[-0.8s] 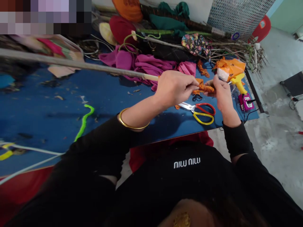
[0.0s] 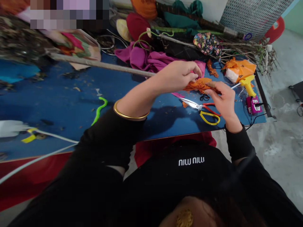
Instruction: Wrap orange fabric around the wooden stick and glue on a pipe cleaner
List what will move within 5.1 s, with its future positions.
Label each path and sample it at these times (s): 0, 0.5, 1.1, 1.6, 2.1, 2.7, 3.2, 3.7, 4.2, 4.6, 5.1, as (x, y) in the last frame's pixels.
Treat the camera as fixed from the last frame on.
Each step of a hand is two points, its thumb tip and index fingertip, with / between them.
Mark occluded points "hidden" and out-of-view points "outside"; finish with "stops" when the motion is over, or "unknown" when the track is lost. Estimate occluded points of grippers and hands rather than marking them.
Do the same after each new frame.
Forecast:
long wooden stick: (137, 72) (145, 75) (156, 59) (159, 68) (156, 82) (150, 86) (154, 85) (156, 86) (161, 83) (158, 85) (158, 89)
orange fabric strip: (201, 85) (204, 87) (215, 84) (212, 85) (207, 89) (206, 89) (205, 88) (203, 88) stops
left hand: (195, 76)/(200, 78) (196, 87)/(207, 81) (204, 84)/(201, 85) (206, 78)/(197, 85) (199, 86)/(195, 86) (199, 90)/(195, 87) (198, 88)/(193, 86) (197, 88)/(195, 86) (194, 87)/(190, 86) (198, 98)/(196, 84) (196, 89)/(193, 89)
right hand: (203, 89)/(203, 86) (210, 88)/(211, 89) (222, 87)/(221, 88) (219, 89)/(219, 90) (216, 91)/(215, 92) (214, 92)/(213, 91) (211, 93)/(210, 87) (210, 88)/(211, 92) (208, 91)/(206, 89) (205, 89)/(204, 89) (205, 90)/(203, 91)

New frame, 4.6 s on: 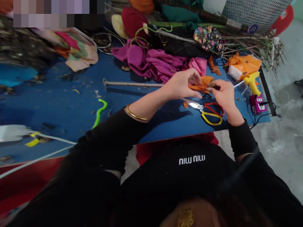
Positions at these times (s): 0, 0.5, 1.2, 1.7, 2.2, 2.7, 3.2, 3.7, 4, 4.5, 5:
long wooden stick: (159, 85) (158, 88) (140, 91) (135, 94) (155, 87) stops
orange fabric strip: (203, 87) (203, 86) (207, 86) (207, 84) (214, 86) (215, 83) (217, 83) stops
yellow hot glue gun: (252, 81) (252, 81) (252, 81) (252, 81) (251, 80) (281, 79) (231, 104) (226, 107) (222, 108) stops
left hand: (200, 97)/(198, 83) (197, 88)/(194, 89) (195, 88)/(189, 86) (195, 87)/(187, 83) (196, 85)/(191, 85) (194, 82)/(194, 80) (195, 84)/(194, 82) (197, 85)/(195, 86) (195, 84)/(195, 85) (195, 85)/(195, 84) (195, 85)/(193, 83)
right hand: (207, 88)/(206, 88) (207, 89)/(205, 90) (208, 92)/(212, 76) (235, 81)/(236, 74) (249, 88)/(253, 82) (266, 84)/(269, 81) (223, 109)/(220, 108) (219, 111)/(218, 110) stops

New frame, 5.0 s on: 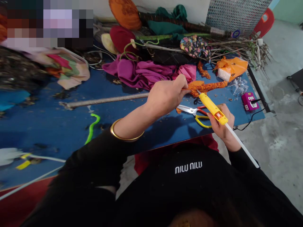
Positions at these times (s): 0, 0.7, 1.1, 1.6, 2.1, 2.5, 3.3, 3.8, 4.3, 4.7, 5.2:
long wooden stick: (145, 95) (144, 95) (144, 95) (143, 96) (143, 96) (142, 96) (136, 99) (137, 99) (128, 105) (132, 102) (139, 94)
orange fabric strip: (206, 87) (206, 87) (205, 87) (205, 86) (205, 86) (203, 84) (202, 83) (202, 84) (200, 87) (197, 89) (196, 90)
yellow hot glue gun: (213, 109) (217, 108) (220, 108) (221, 108) (224, 108) (225, 107) (243, 82) (242, 78) (241, 84) stops
right hand: (208, 113)/(211, 111) (212, 111)/(215, 112) (215, 112)/(217, 111) (216, 111)/(218, 113) (216, 112)/(220, 113) (218, 111)/(221, 112) (240, 89)/(244, 84) (243, 85)/(248, 78) (207, 92)/(210, 90) (206, 89)/(208, 93) (204, 90)/(209, 82)

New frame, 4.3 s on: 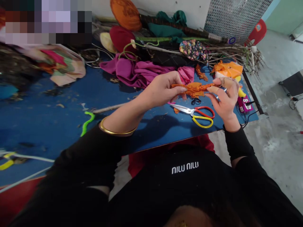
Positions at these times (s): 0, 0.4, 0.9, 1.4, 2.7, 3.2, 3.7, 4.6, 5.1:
long wooden stick: (126, 104) (130, 100) (137, 93) (138, 93) (135, 96) (136, 91) (138, 93) (144, 98) (143, 98)
orange fabric strip: (198, 88) (194, 90) (193, 91) (196, 97) (194, 98) (196, 101) (196, 99) (195, 95) (193, 98)
left hand: (185, 90)/(180, 90) (185, 92)/(180, 91) (184, 94)/(182, 93) (185, 97)/(183, 95) (185, 99)/(185, 99) (188, 101)/(187, 100) (186, 98)/(186, 97) (186, 97)/(181, 97) (188, 100)/(186, 99)
right hand: (204, 93)/(207, 91) (203, 90)/(205, 94) (201, 91)/(206, 84) (205, 94)/(207, 83) (197, 96)/(200, 98) (198, 95)/(199, 90) (201, 101)/(203, 102) (203, 97)/(206, 98) (193, 101)/(195, 98)

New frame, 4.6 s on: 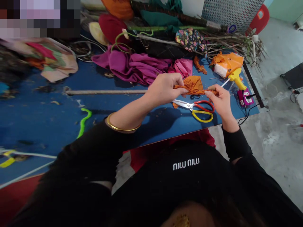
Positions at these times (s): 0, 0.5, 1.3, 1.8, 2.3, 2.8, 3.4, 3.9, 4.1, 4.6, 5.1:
long wooden stick: (141, 92) (140, 93) (140, 90) (132, 83) (136, 84) (140, 91) (141, 91) (138, 88) (137, 86) (142, 95) (144, 91)
orange fabric strip: (194, 89) (192, 92) (193, 93) (194, 94) (194, 94) (192, 94) (193, 95) (197, 96) (194, 91) (190, 95) (192, 93)
left hand: (184, 91)/(180, 91) (187, 94)/(185, 93) (188, 95)/(186, 94) (188, 97)/(188, 95) (187, 95)/(188, 95) (187, 92)/(185, 94) (189, 92)/(187, 95) (186, 92)/(184, 93) stops
right hand: (203, 90)/(205, 92) (192, 95)/(194, 92) (198, 94)/(197, 97) (195, 97)/(194, 92) (193, 99)/(193, 100) (192, 98)/(191, 96) (194, 96)/(193, 97) (213, 80)/(205, 75) (192, 93)/(193, 90) (188, 97)/(191, 94) (191, 97)/(193, 89)

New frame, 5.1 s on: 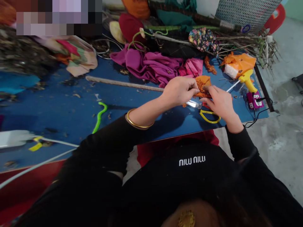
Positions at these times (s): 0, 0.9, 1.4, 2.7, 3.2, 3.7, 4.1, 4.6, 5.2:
long wooden stick: (156, 89) (155, 83) (154, 92) (188, 84) (190, 80) (187, 66) (190, 67) (189, 68) (187, 66)
orange fabric strip: (202, 93) (202, 91) (200, 95) (219, 72) (218, 63) (212, 46) (214, 47) (213, 53) (208, 49)
left hand: (195, 91)/(195, 94) (195, 91)/(196, 92) (197, 94)/(194, 96) (194, 76)/(197, 76) (197, 81)/(198, 85) (189, 66)/(194, 70) (188, 69)/(192, 53) (191, 70)/(198, 70) (188, 71)/(192, 64)
right hand: (200, 96)/(202, 89) (202, 95)/(202, 95) (199, 98)/(200, 92) (200, 76)/(201, 77) (197, 71)/(201, 67) (192, 63)/(195, 74) (193, 64)/(197, 80) (193, 65)/(196, 80) (214, 83)/(212, 87)

